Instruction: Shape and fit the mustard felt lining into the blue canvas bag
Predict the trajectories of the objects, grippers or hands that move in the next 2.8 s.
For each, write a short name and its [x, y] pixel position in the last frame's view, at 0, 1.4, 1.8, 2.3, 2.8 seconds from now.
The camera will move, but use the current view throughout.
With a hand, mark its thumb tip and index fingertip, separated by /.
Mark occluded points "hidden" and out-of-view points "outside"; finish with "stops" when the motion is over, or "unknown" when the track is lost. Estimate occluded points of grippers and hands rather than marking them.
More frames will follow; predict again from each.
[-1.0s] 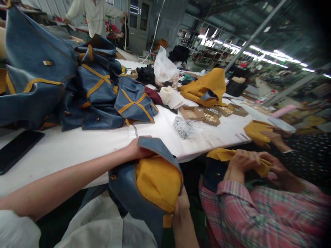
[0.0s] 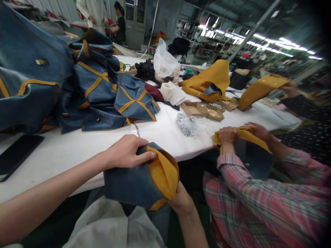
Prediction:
blue and mustard fabric bag: [143, 178] [137, 169] [135, 173] [144, 144] [149, 165]
left hand: [156, 155]/[140, 155] [120, 137]/[126, 137] [128, 139]/[134, 140] [131, 140]/[135, 139] [132, 149]/[140, 145]
right hand: [175, 195]/[161, 173] [148, 177]/[147, 164] [148, 176]/[151, 173] unknown

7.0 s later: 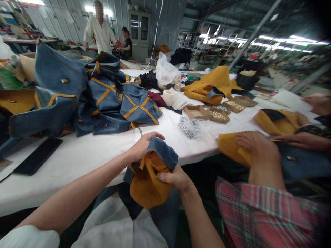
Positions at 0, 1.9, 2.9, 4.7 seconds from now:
blue and mustard fabric bag: [152, 174] [154, 185] [138, 181] [123, 166]
left hand: [163, 149]/[164, 144] [150, 156]/[155, 157] [168, 162]/[157, 161] [108, 125]/[111, 133]
right hand: [160, 180]/[153, 163] [178, 176]/[169, 166] [166, 177]/[159, 178] [142, 172]/[138, 160]

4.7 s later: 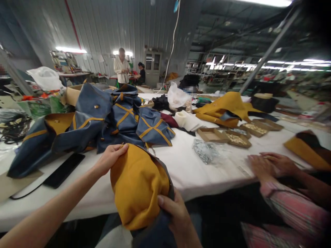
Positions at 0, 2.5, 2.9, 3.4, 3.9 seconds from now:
blue and mustard fabric bag: [141, 189] hidden [157, 157] [160, 153] [159, 174]

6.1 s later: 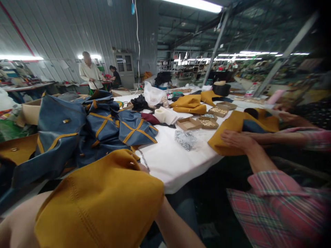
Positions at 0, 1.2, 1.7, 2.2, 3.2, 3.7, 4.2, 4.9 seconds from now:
blue and mustard fabric bag: hidden [109, 191] [124, 186] [113, 194] [87, 191] [101, 168] [95, 178] [84, 198]

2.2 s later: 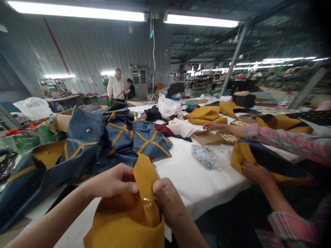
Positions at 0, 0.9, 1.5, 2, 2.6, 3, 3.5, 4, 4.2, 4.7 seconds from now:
blue and mustard fabric bag: [128, 214] [108, 210] [118, 182] [110, 190] [98, 211] [102, 192] [112, 199] [124, 187] [130, 189] [147, 170]
left hand: [140, 189]/[145, 191] [140, 133]/[132, 148] [107, 133]/[96, 141] [112, 154]/[98, 165] [91, 151]/[76, 160] [68, 149]/[69, 162] [105, 163]/[88, 167] [107, 159]/[93, 162] [104, 150]/[92, 158] [121, 157]/[107, 157]

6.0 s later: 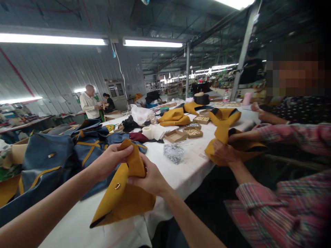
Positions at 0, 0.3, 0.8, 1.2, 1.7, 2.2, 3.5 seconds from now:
blue and mustard fabric bag: [125, 189] [131, 189] [128, 190] [128, 190] [126, 191] [129, 184] [142, 175]
left hand: [133, 148]/[137, 152] [128, 184]/[135, 172] [124, 182]/[127, 180] [116, 186]/[121, 181] [122, 168]/[126, 156] [115, 140]/[123, 150] unknown
right hand: [129, 183]/[134, 155] [138, 170]/[141, 164] [142, 167]/[142, 170] [142, 162]/[139, 155] [138, 154]/[140, 162] [141, 151]/[140, 155] [136, 156]/[137, 156]

